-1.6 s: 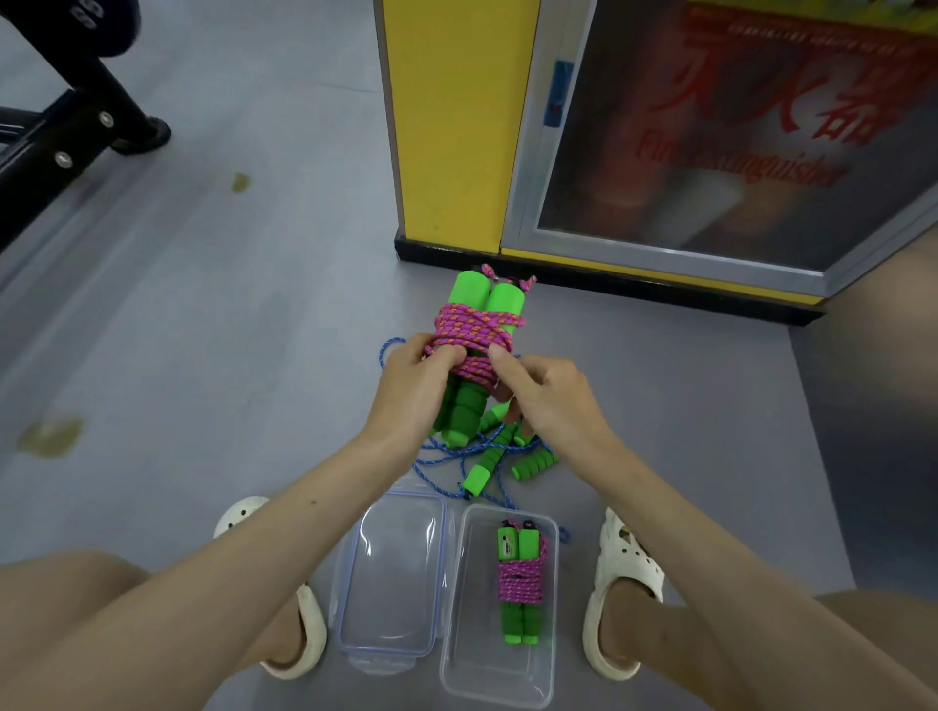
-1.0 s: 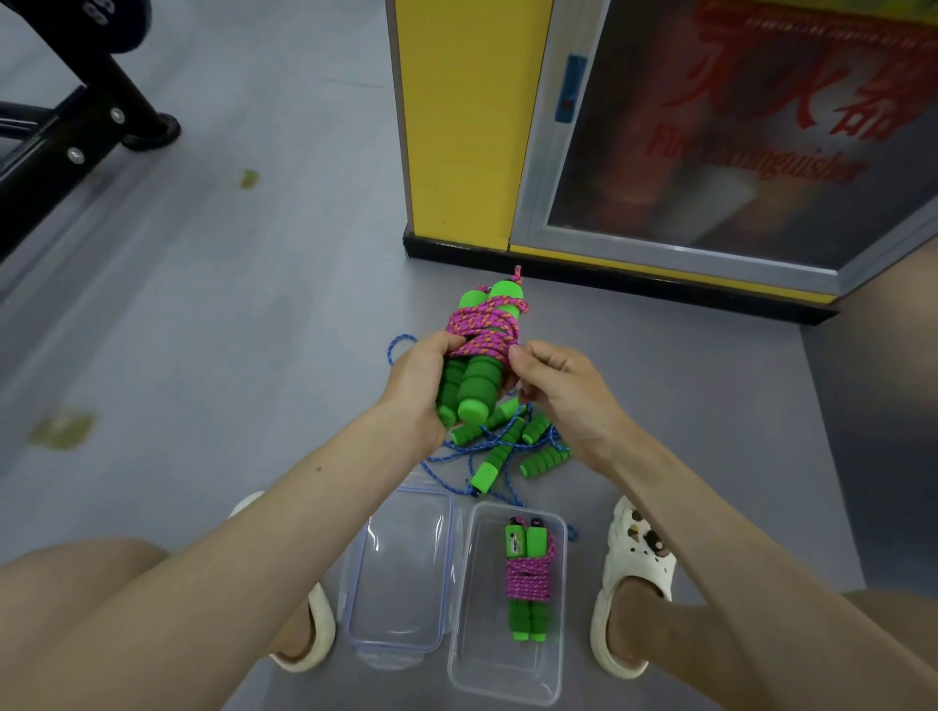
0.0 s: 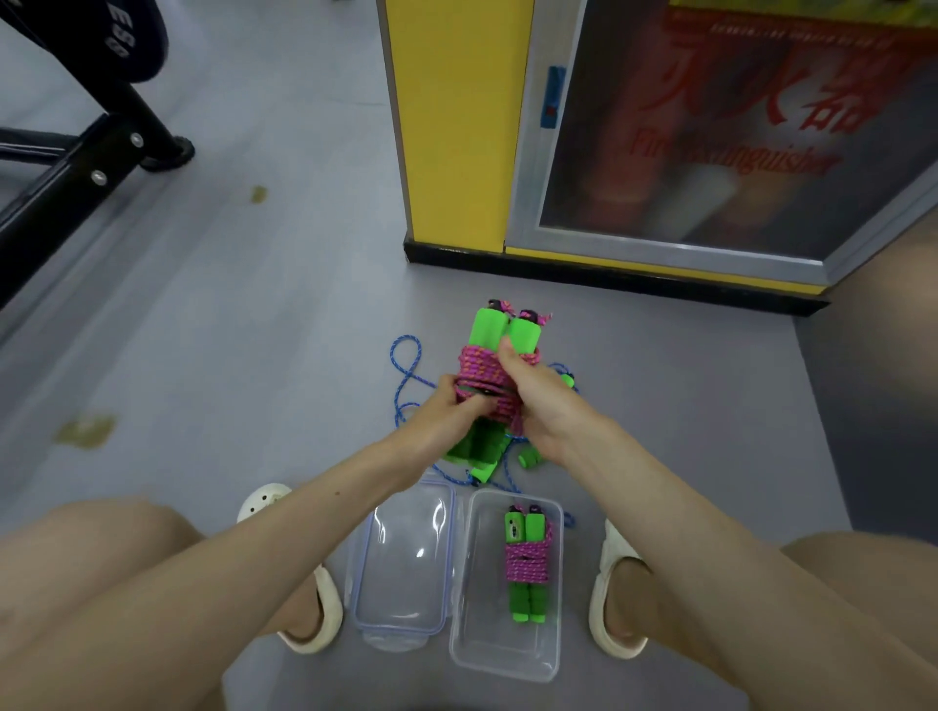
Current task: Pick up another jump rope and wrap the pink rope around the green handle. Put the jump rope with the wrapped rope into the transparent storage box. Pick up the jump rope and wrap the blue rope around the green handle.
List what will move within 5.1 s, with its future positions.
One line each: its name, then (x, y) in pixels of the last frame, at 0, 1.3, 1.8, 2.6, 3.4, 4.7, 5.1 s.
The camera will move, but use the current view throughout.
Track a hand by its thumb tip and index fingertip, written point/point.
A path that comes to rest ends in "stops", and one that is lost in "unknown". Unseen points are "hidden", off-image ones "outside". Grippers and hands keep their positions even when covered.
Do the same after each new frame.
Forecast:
pink jump rope with green handles: (491, 381) (499, 585) (494, 589) (479, 568) (483, 590) stops
blue jump rope with green handles: (484, 469) (484, 469) (484, 469) (484, 469) (484, 469) (538, 365) (471, 384)
left hand: (493, 398)/(482, 383) (482, 573)/(473, 568) (484, 588)/(504, 536) (503, 601)/(505, 556) (482, 477)/(479, 458) (510, 344)/(473, 315) (501, 362)/(503, 374)
right hand: (496, 340)/(476, 363) (512, 555)/(502, 578) (515, 560)/(515, 552) (520, 571)/(513, 534) (522, 498)/(516, 487) (514, 380)/(537, 382) (492, 408)/(474, 378)

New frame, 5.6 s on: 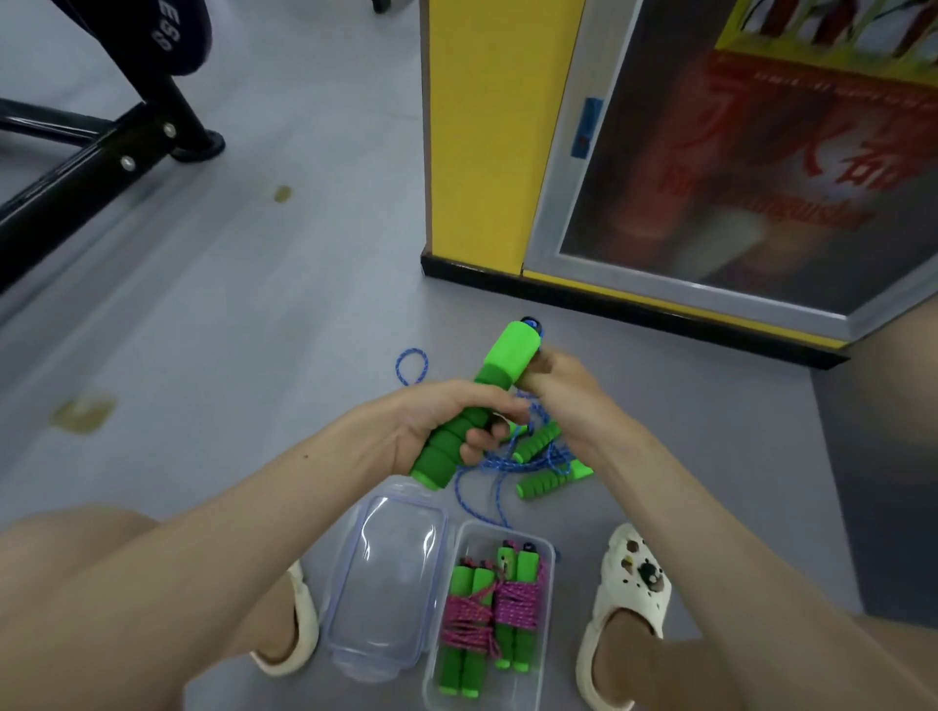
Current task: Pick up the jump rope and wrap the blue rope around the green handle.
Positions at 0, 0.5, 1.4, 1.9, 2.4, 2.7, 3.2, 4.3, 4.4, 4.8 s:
blue jump rope with green handles: (482, 400) (449, 375) (464, 390) (475, 346) (445, 325) (465, 368) (481, 360) (470, 391) (469, 383) (464, 348)
left hand: (527, 419)/(525, 426) (479, 364)/(518, 328) (503, 390)/(537, 416) (507, 345)/(550, 277) (444, 360)/(461, 257) (478, 413)/(479, 400) (508, 366)/(583, 312) (498, 414)/(549, 441) (506, 385)/(573, 408) (482, 346)/(514, 279)
right hand: (505, 378)/(498, 363) (457, 423)/(449, 428) (487, 365)/(488, 368) (489, 411)/(471, 419) (501, 375)/(500, 386) (531, 334)/(513, 347) (512, 381)/(486, 379) (506, 356)/(501, 358) (497, 363)/(491, 366) (477, 406)/(466, 412)

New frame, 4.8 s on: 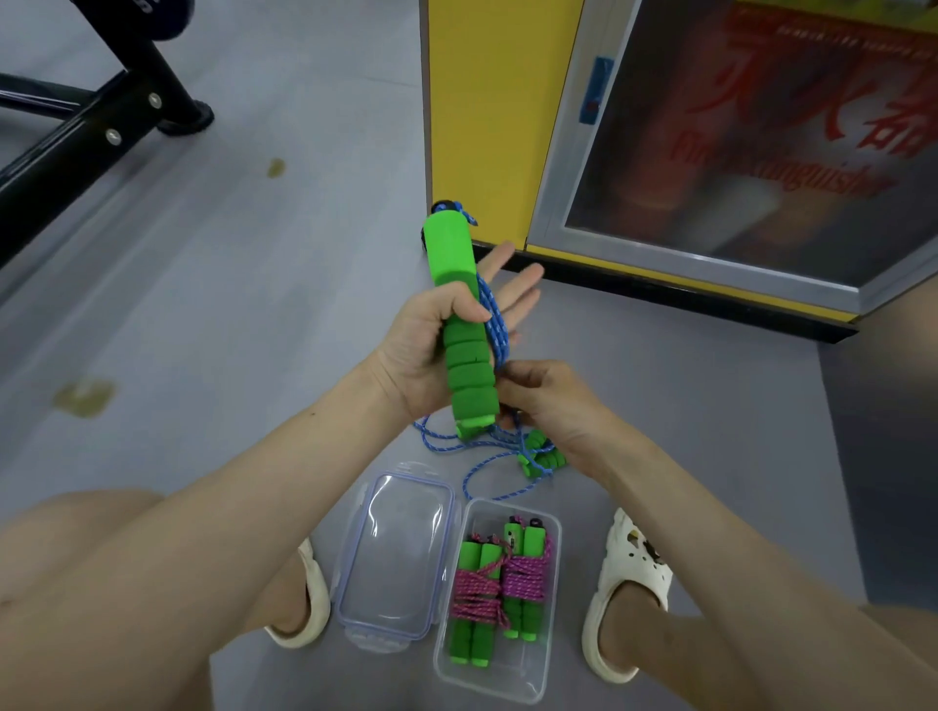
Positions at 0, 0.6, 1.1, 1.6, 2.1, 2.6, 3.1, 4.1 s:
blue jump rope with green handles: (472, 325) (484, 370) (485, 359) (466, 319) (475, 358) (481, 367) (487, 347) (492, 364)
left hand: (495, 323)/(525, 253) (496, 403)/(502, 408) (534, 345)/(597, 369) (482, 316)/(499, 251) (494, 398)/(486, 387) (507, 372)/(560, 408) (509, 339)/(565, 308) (504, 385)/(517, 406)
right hand: (487, 385)/(476, 392) (513, 352)/(504, 351) (513, 349)/(510, 344) (480, 393)/(471, 403) (512, 356)/(497, 352) (515, 336)/(508, 340) (505, 380)/(489, 380) (517, 356)/(509, 347)

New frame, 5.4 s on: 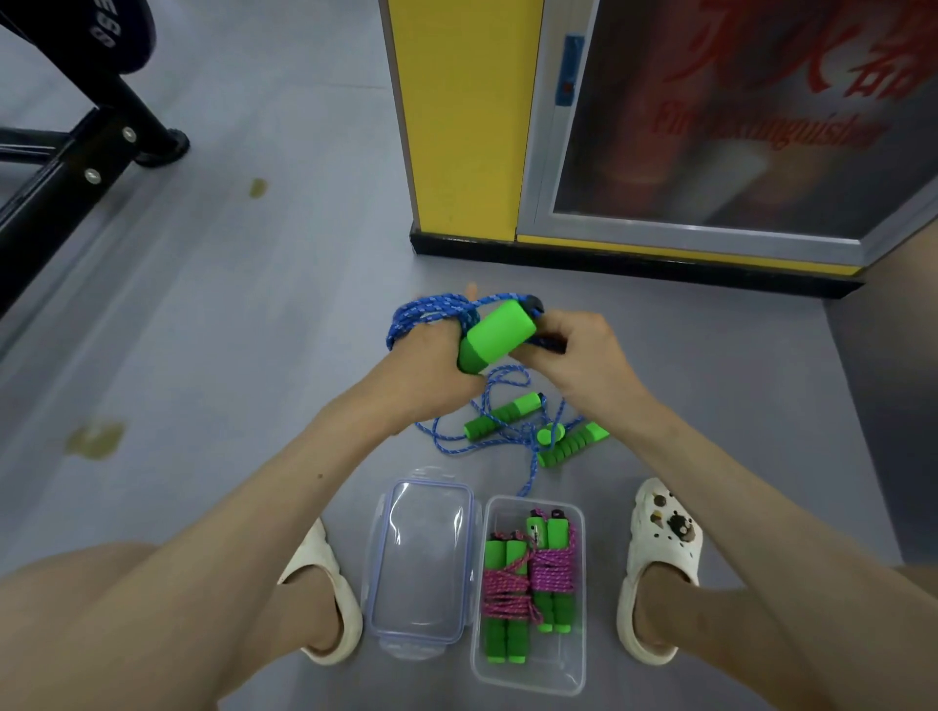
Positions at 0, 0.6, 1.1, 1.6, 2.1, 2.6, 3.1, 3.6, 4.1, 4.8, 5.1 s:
blue jump rope with green handles: (466, 337) (469, 351) (442, 297) (476, 368) (478, 335) (458, 316) (460, 363) (461, 373) (423, 323) (449, 366) (450, 377)
left hand: (475, 376)/(478, 335) (498, 331)/(566, 335) (484, 332)/(479, 292) (486, 408)/(499, 433) (506, 331)/(568, 295) (500, 356)/(490, 328) (476, 396)/(494, 396) (480, 369)/(545, 382) (436, 314)/(447, 269) (463, 400)/(476, 395) (464, 389)/(520, 399)
right hand: (503, 343)/(503, 344) (496, 330)/(483, 352) (483, 394)/(502, 408) (509, 336)/(499, 340) (503, 371)/(485, 372) (497, 371)/(495, 372) (485, 350)/(481, 352) (486, 320)/(486, 339) (460, 388)/(459, 403) (490, 347)/(487, 346) (485, 329)/(486, 339)

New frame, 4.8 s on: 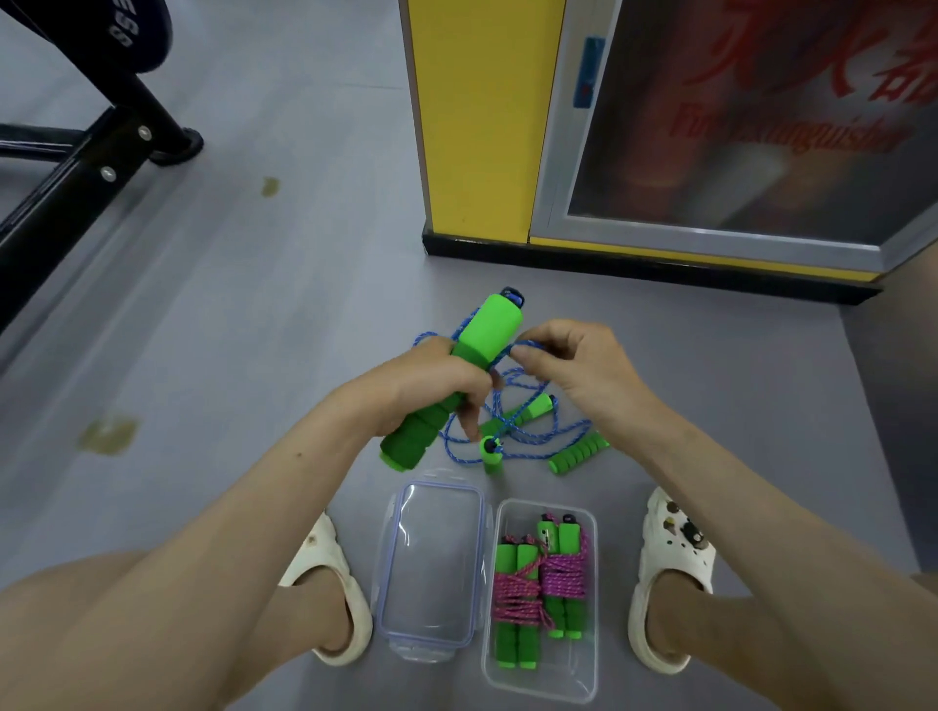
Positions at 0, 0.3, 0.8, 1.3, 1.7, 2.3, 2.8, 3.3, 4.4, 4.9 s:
blue jump rope with green handles: (471, 369) (474, 381) (464, 331) (458, 348) (485, 379) (457, 329) (515, 361) (558, 369) (559, 386) (567, 392)
left hand: (485, 404)/(496, 399) (492, 394)/(546, 405) (490, 327)/(499, 265) (461, 387)/(452, 374) (488, 401)/(530, 421) (440, 306)/(486, 289) (501, 339)/(557, 327) (509, 391)/(515, 389) (561, 372)/(558, 348) (576, 378)/(576, 349)
right hand: (511, 351)/(509, 350) (510, 333)/(509, 343) (495, 366)/(489, 395) (501, 367)/(496, 374) (508, 334)/(516, 357) (491, 384)/(491, 396) (526, 357)/(517, 361) (568, 372)/(584, 355) (589, 330)/(544, 343) (572, 328)/(559, 339)

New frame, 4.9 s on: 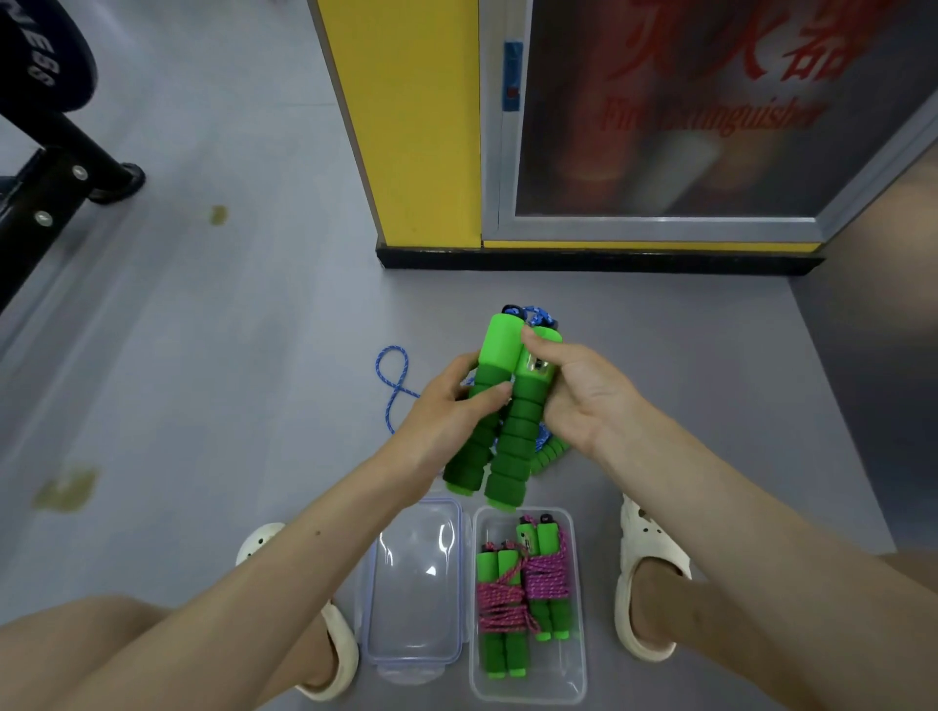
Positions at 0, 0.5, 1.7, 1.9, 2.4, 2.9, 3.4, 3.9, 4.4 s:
blue jump rope with green handles: (510, 399) (519, 393) (496, 413) (499, 410) (515, 402) (515, 404) (510, 392) (512, 415) (494, 423)
left hand: (513, 385)/(514, 354) (515, 435)/(505, 442) (498, 428)/(488, 430) (484, 414)/(478, 427) (482, 433)/(470, 439) (471, 421)/(452, 415) (466, 406)/(457, 407) (503, 355)/(521, 384) (523, 460)/(506, 460)
right hand: (507, 335)/(501, 345) (507, 332)/(512, 334) (474, 359)/(483, 349) (477, 356)/(493, 350) (507, 340)/(526, 337) (515, 348)/(537, 354) (527, 324)/(523, 347) (508, 316)/(490, 353) (472, 357)/(478, 382)

